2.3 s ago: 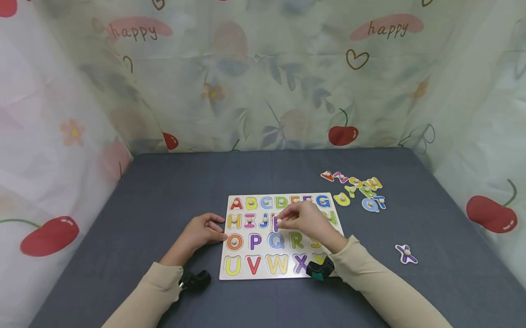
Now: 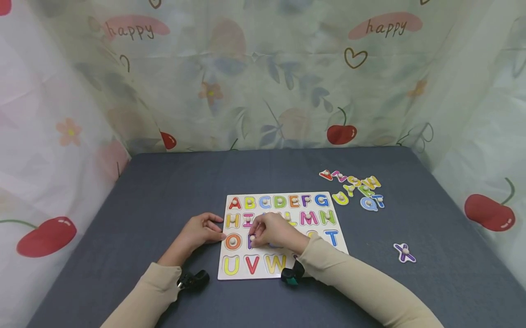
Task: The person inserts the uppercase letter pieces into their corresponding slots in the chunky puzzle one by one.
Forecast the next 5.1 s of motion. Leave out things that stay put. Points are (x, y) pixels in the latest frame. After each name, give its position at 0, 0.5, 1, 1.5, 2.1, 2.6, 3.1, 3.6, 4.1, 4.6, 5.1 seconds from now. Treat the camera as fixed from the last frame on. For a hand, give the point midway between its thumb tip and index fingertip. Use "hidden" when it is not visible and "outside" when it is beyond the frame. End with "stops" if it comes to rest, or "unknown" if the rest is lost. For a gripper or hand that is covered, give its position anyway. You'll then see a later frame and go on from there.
light blue letter Q piece: (369, 203) (369, 203) (369, 203) (369, 203) (368, 203) (367, 203) (325, 205) (280, 228) (273, 239) stops
right hand: (252, 238) (274, 216) (328, 190) (364, 193) (363, 200) (361, 201) (323, 203) (280, 226) (272, 237) stops

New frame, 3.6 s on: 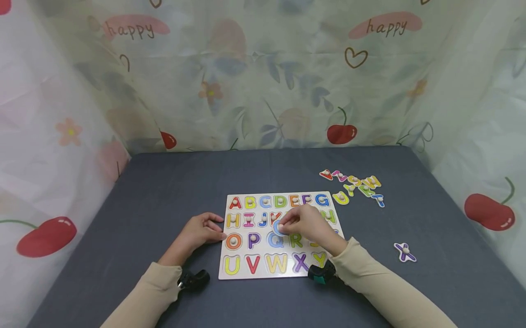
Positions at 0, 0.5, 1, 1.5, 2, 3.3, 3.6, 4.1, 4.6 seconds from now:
light blue letter Q piece: (280, 228) (273, 239) stops
right hand: (280, 226) (273, 237) (273, 237) (273, 237) (273, 237) (360, 180) (361, 185) stops

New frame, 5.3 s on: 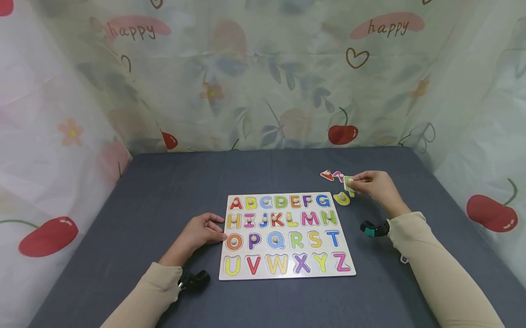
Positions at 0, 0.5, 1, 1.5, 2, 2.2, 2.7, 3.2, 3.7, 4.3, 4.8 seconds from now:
green letter R piece: (349, 186) (323, 202) (298, 234) (295, 240) stops
right hand: (346, 182) (321, 201) (298, 231) (294, 237) (294, 237) (294, 237) (294, 235) (323, 197) (352, 175) (354, 176) (352, 180)

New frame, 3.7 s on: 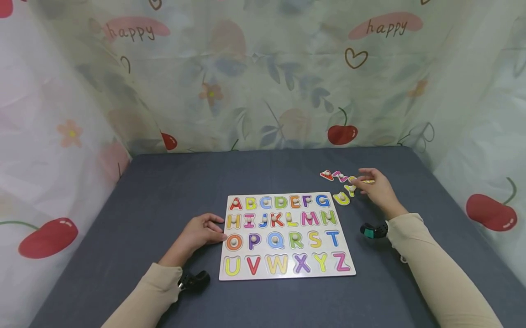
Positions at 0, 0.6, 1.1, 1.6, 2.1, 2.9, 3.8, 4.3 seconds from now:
yellow letter S piece: (353, 179) (353, 179) (353, 181) (356, 176) (344, 183) (315, 236) stops
right hand: (351, 174) (354, 176) (351, 180) (354, 176) (342, 184) (313, 231) (312, 238) (311, 237)

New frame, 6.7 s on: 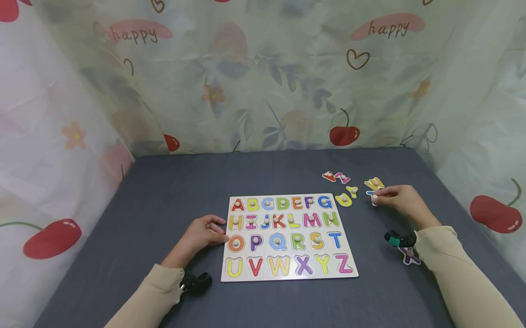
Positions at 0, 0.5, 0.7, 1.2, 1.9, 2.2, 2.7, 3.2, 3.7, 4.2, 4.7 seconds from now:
blue letter T piece: (373, 197) (346, 220) (336, 237) stops
yellow letter U piece: (344, 200) (344, 200) (344, 200) (344, 200) (344, 200) (344, 200) (344, 200) (344, 200) (343, 200) (342, 194) (295, 212)
right hand: (368, 197) (341, 219) (335, 229) (332, 237) (331, 238) (331, 238) (333, 227) (347, 190) (339, 198) (339, 192) (295, 212)

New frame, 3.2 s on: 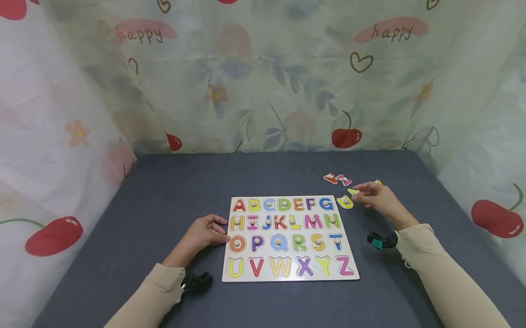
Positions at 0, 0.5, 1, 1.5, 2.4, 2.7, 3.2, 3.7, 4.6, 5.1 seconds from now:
yellow letter U piece: (345, 202) (344, 202) (343, 196) (297, 213) (232, 267) stops
right hand: (348, 192) (341, 200) (340, 194) (296, 213) (233, 265) (234, 266) (234, 266) (236, 257) (316, 187) (354, 176)

